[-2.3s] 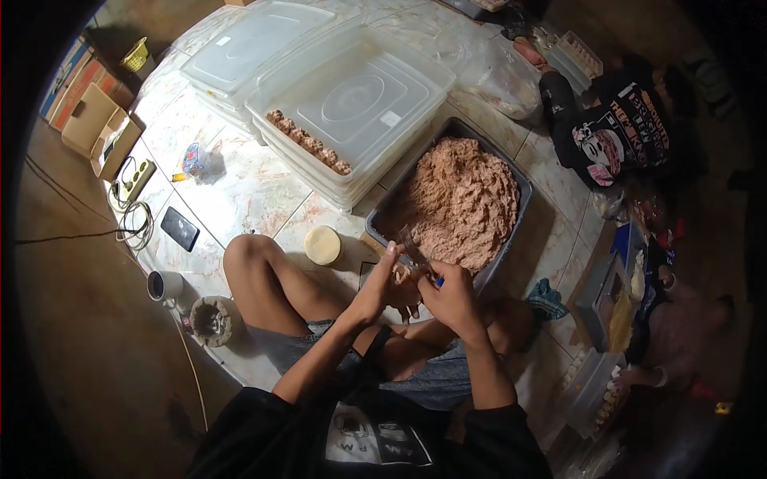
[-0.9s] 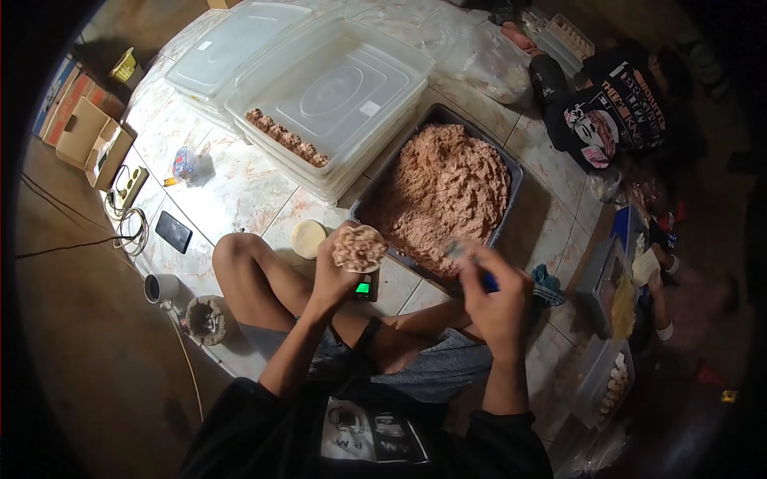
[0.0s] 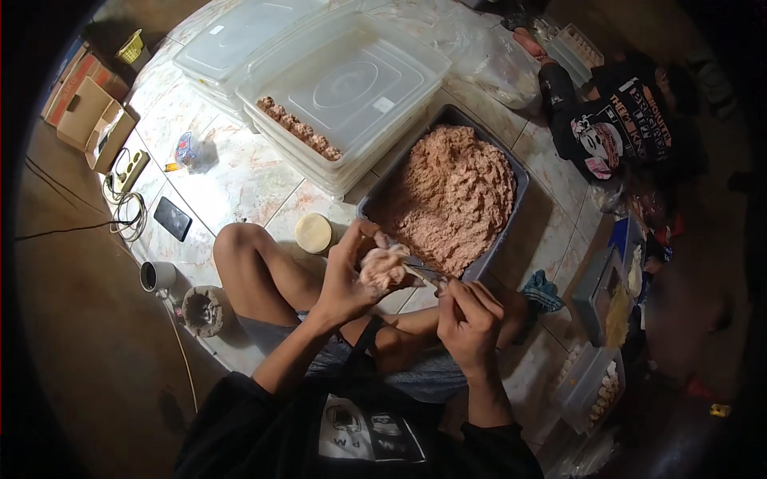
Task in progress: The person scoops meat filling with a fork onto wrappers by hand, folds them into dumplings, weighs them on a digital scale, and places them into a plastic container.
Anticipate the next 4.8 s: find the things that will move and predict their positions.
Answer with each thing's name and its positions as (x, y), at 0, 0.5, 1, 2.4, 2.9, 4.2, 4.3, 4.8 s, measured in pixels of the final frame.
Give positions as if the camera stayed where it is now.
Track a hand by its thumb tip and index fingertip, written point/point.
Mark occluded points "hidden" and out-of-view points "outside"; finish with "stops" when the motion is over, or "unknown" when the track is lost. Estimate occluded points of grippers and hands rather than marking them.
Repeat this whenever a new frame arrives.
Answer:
fork with blue handle: (431, 278) (449, 293) (416, 305) (424, 274) (428, 278) (439, 238) (438, 228) (435, 216)
meat dumpling in round wrapper: (382, 267) (377, 261) (383, 267) (386, 255) (388, 261) (344, 247) (304, 250) hidden
left hand: (416, 286)/(394, 240) (417, 284)/(398, 252) (418, 287)/(398, 272) (394, 269)/(387, 247) (406, 277)/(400, 251) (372, 249)/(356, 239) (343, 239)/(328, 239) (370, 273)/(374, 259)
right hand: (445, 294)/(445, 284) (454, 297)/(453, 301) (422, 310)/(421, 313) (435, 278)/(445, 278) (444, 297)/(446, 291) (438, 235)/(442, 235) (440, 224)/(444, 227) (427, 218)/(427, 220)

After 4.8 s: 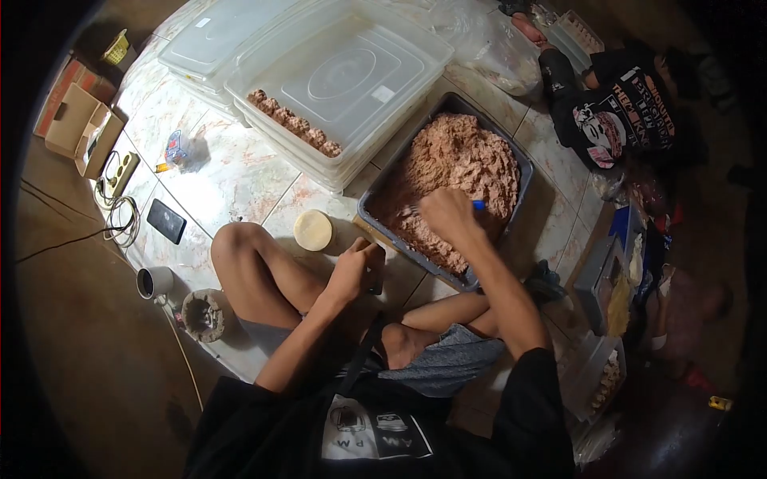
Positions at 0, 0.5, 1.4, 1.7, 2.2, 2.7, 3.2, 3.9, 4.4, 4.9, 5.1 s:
fork with blue handle: (439, 210) (423, 212) (422, 211) (431, 245) (440, 267) (405, 267) (414, 266) (460, 250) (450, 276) (437, 289) (447, 281)
meat dumpling in round wrapper: hidden hidden (304, 226) (369, 235) (366, 245) (352, 247) (370, 248) (412, 260) (417, 272) (405, 272) (397, 247)
left hand: (374, 270)/(377, 255) (372, 267)/(371, 248) (286, 209)/(301, 201) (352, 214)/(373, 209) (342, 217)/(376, 225) (309, 221)/(373, 228) (328, 214)/(391, 223) (418, 271)/(415, 257) (427, 285)/(422, 263) (423, 286)/(421, 260) (428, 276)/(418, 235)
right hand: (431, 211)/(431, 213) (407, 220)/(411, 218) (394, 211)/(405, 211) (427, 245)/(432, 236) (443, 271)/(452, 273) (407, 271)/(413, 270) (413, 268)/(418, 266) (449, 248)/(451, 258) (437, 292)/(436, 279) (437, 293)/(436, 294) (456, 292)/(458, 294)

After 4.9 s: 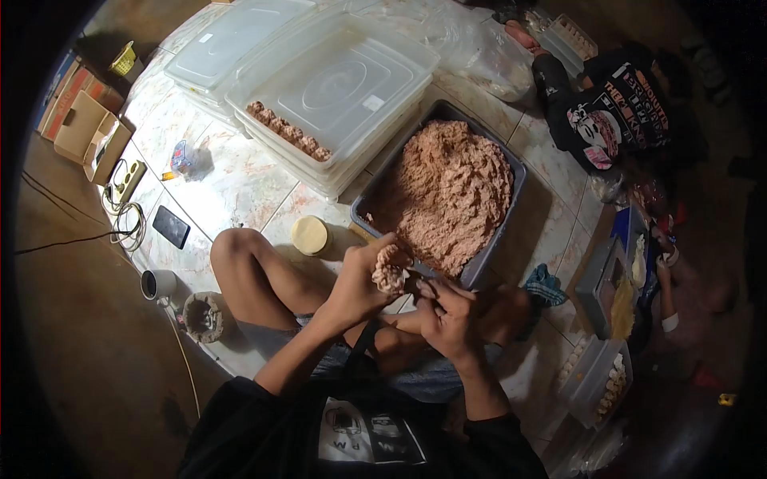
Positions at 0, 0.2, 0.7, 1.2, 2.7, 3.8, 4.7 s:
fork with blue handle: (422, 285) (432, 277) (430, 282) (443, 280) (417, 281) (408, 282) (423, 242)
meat dumpling in round wrapper: (391, 269) (381, 244) (390, 273) (390, 254) (391, 265) (394, 262) (323, 235)
left hand: (409, 284)/(405, 257) (411, 272)/(400, 231) (412, 280)/(405, 257) (421, 281)/(401, 255) (389, 283)/(388, 268) (396, 272)/(390, 248) (354, 240)/(336, 244)
right hand: (422, 289)/(421, 290) (441, 288)/(444, 290) (437, 288)/(439, 290) (452, 288)/(447, 285) (417, 284)/(429, 285) (421, 278)/(434, 284) (352, 273)/(353, 258)

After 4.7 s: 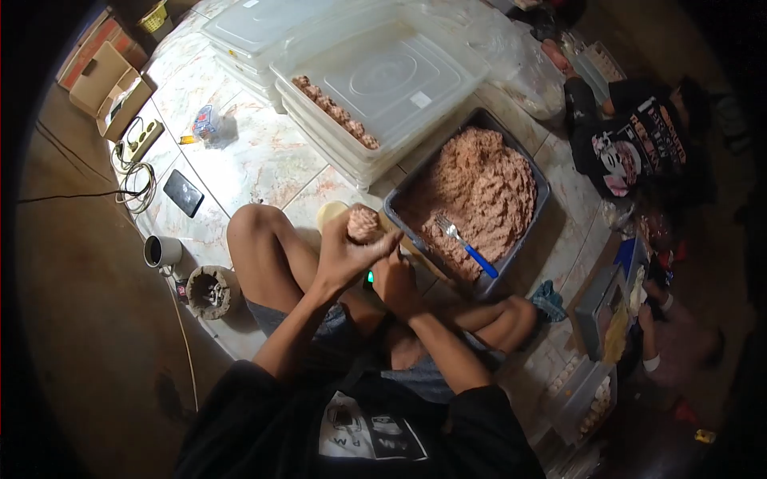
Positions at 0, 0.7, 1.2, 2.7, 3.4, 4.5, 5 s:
fork with blue handle: (465, 245) (461, 237) (459, 232) (450, 221) (435, 265) (468, 240) (459, 244)
meat dumpling in round wrapper: hidden (410, 224) (395, 266) (377, 276) (387, 256) (304, 234) (294, 249)
meat dumpling in round wrapper: (363, 224) hidden hidden (388, 261) stops
left hand: (397, 233)/(377, 235) (380, 277)/(396, 247) (418, 269)/(403, 266) (408, 281)/(395, 280) (409, 269)/(401, 250) (358, 236)/(339, 232) (337, 242)/(323, 242)
right hand: (372, 265)/(375, 250) (404, 231)/(402, 205) (451, 227)/(464, 219) (452, 223)/(457, 229) (445, 270)/(448, 266) (475, 244)/(471, 240) (464, 252)/(465, 247)

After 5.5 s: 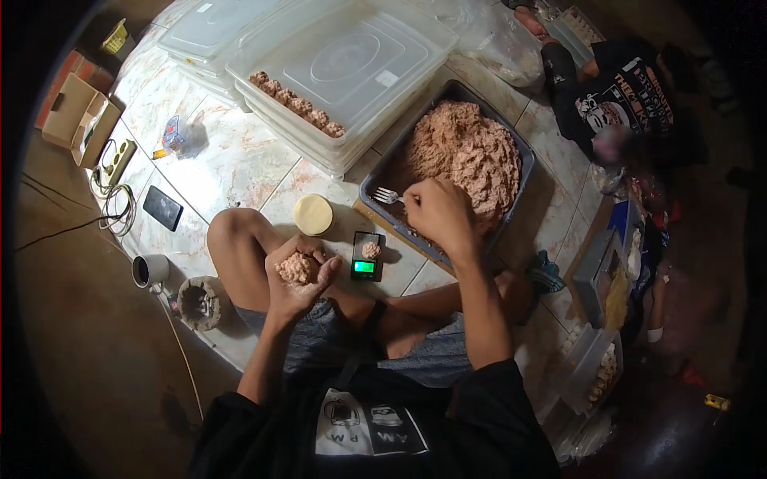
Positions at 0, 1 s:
fork with blue handle: (405, 201) (433, 218)
meat dumpling in round wrapper: (296, 268) (314, 244)
left hand: (337, 260)/(319, 262) (351, 243)/(333, 244)
right hand: (413, 198)/(412, 202) (441, 219)/(441, 213)

